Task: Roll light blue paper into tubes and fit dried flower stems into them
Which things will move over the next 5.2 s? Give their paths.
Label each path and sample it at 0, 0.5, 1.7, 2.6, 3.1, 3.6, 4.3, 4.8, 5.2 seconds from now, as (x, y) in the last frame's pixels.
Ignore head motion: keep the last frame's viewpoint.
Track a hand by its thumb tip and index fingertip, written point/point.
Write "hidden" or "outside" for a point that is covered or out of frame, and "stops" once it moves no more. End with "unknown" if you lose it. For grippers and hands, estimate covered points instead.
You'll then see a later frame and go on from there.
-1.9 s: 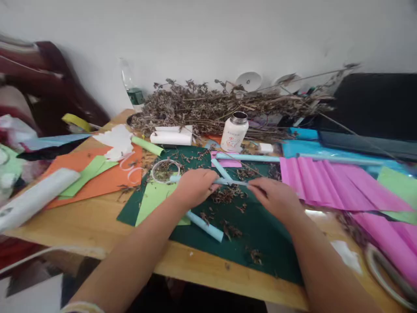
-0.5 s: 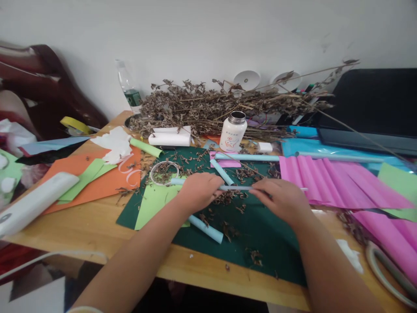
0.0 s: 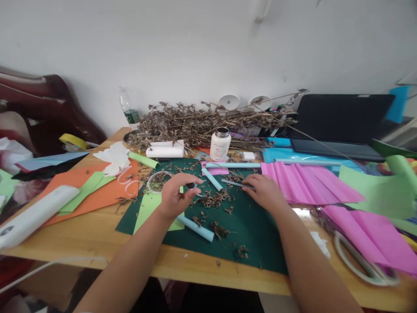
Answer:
light blue paper tube: (190, 187) (206, 194) (219, 182) (219, 182) (215, 185) (215, 184) (215, 183) (220, 185) (228, 191)
translucent white rod: (248, 186) (258, 191) stops
left hand: (198, 190)/(195, 182) (207, 201)/(202, 195) (207, 186)/(208, 186) (203, 188)/(209, 184) (202, 193)/(209, 184) (199, 193)/(207, 184) (202, 190)/(208, 183) (202, 193)/(210, 189) (202, 191)/(207, 188)
right hand: (243, 185)/(242, 183) (214, 192)/(207, 186) (231, 183)/(226, 178) (226, 187)/(223, 178) (223, 194)/(216, 184) (223, 195)/(225, 195) (224, 194)/(227, 197) (223, 193)/(218, 186) (228, 192)/(222, 186)

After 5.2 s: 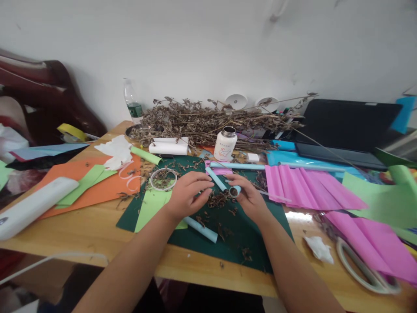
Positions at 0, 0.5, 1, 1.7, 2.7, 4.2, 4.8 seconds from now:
light blue paper tube: (235, 191) (227, 183) (204, 177) (206, 185) (199, 178) (206, 189) (217, 198)
left hand: (209, 190)/(215, 188) (219, 197)/(213, 196) (202, 175)/(204, 172) (204, 168)/(201, 179) (195, 163)/(195, 172) (212, 201)/(206, 203) (222, 205)/(224, 183)
right hand: (235, 193)/(229, 186) (227, 192)/(224, 183) (252, 176)/(249, 168) (219, 207)/(210, 196) (237, 187)/(227, 182) (263, 173)/(262, 172) (232, 189)/(233, 188)

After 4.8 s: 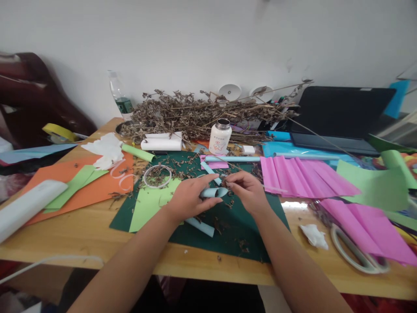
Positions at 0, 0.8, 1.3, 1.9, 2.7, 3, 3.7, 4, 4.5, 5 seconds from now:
light blue paper tube: (212, 193) (206, 187) (204, 182) (203, 178) (210, 191) (204, 186) (202, 180) (210, 187) stops
left hand: (218, 200)/(219, 177) (213, 189)/(214, 192) (218, 192)/(213, 200) (221, 189)/(219, 184) (213, 191)/(220, 186) (212, 185)/(213, 187) (216, 191)/(216, 193) (220, 197)/(226, 189) (205, 191)/(207, 188) (204, 192)/(207, 189)
right hand: (227, 183)/(228, 182) (217, 190)/(216, 188) (221, 191)/(216, 187) (224, 187)/(220, 189) (220, 183)/(221, 185) (219, 184)/(216, 185) (222, 191)/(216, 190) (228, 185)/(222, 182) (219, 188)/(218, 189) (220, 191)/(216, 192)

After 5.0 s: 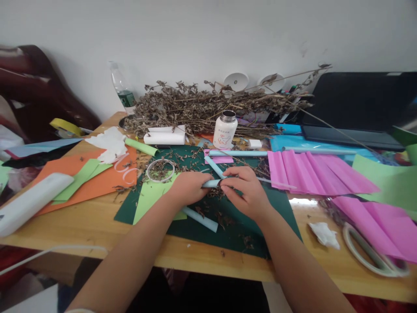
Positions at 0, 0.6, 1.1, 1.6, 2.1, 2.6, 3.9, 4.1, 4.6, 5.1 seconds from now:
light blue paper tube: (211, 183) (211, 182) (213, 180) (214, 182) (233, 189) (269, 203) (272, 216) stops
translucent white rod: (263, 180) (263, 180) (263, 180) (263, 180) (263, 180) (275, 182) hidden hidden hidden hidden
left hand: (207, 187)/(211, 184) (206, 185)/(210, 181) (210, 184)/(210, 181) (214, 185)/(211, 181) (247, 197)/(243, 194) (282, 217)/(273, 216) (288, 229)/(276, 228) (286, 227)/(273, 228) stops
right hand: (224, 186)/(220, 186) (225, 189)/(216, 182) (230, 187)/(221, 182) (228, 191)/(219, 185) (256, 180)/(255, 177) (258, 180)/(262, 181) unknown

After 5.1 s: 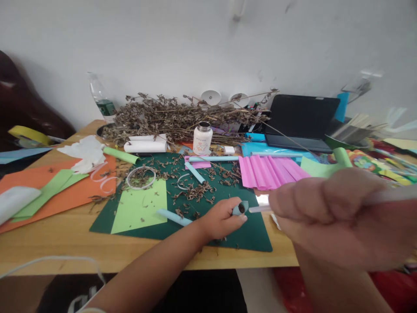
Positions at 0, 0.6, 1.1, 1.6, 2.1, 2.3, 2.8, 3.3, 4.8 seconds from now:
translucent white rod: (365, 199) (329, 188) (332, 188) (347, 205) (324, 191) (333, 198) (335, 213) (318, 205) (378, 205)

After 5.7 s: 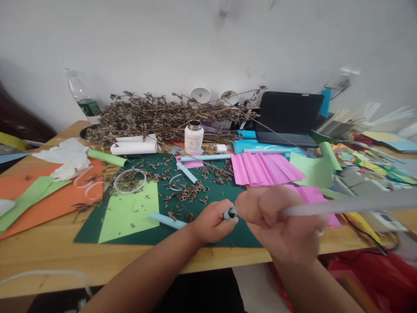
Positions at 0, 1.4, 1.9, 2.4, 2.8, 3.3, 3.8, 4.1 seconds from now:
translucent white rod: (313, 209) (311, 218) (342, 209) (271, 237) (241, 249) (240, 242) (278, 223) (331, 197)
right hand: (337, 228)/(284, 235) (322, 218)/(275, 231) (333, 211)/(282, 229) unknown

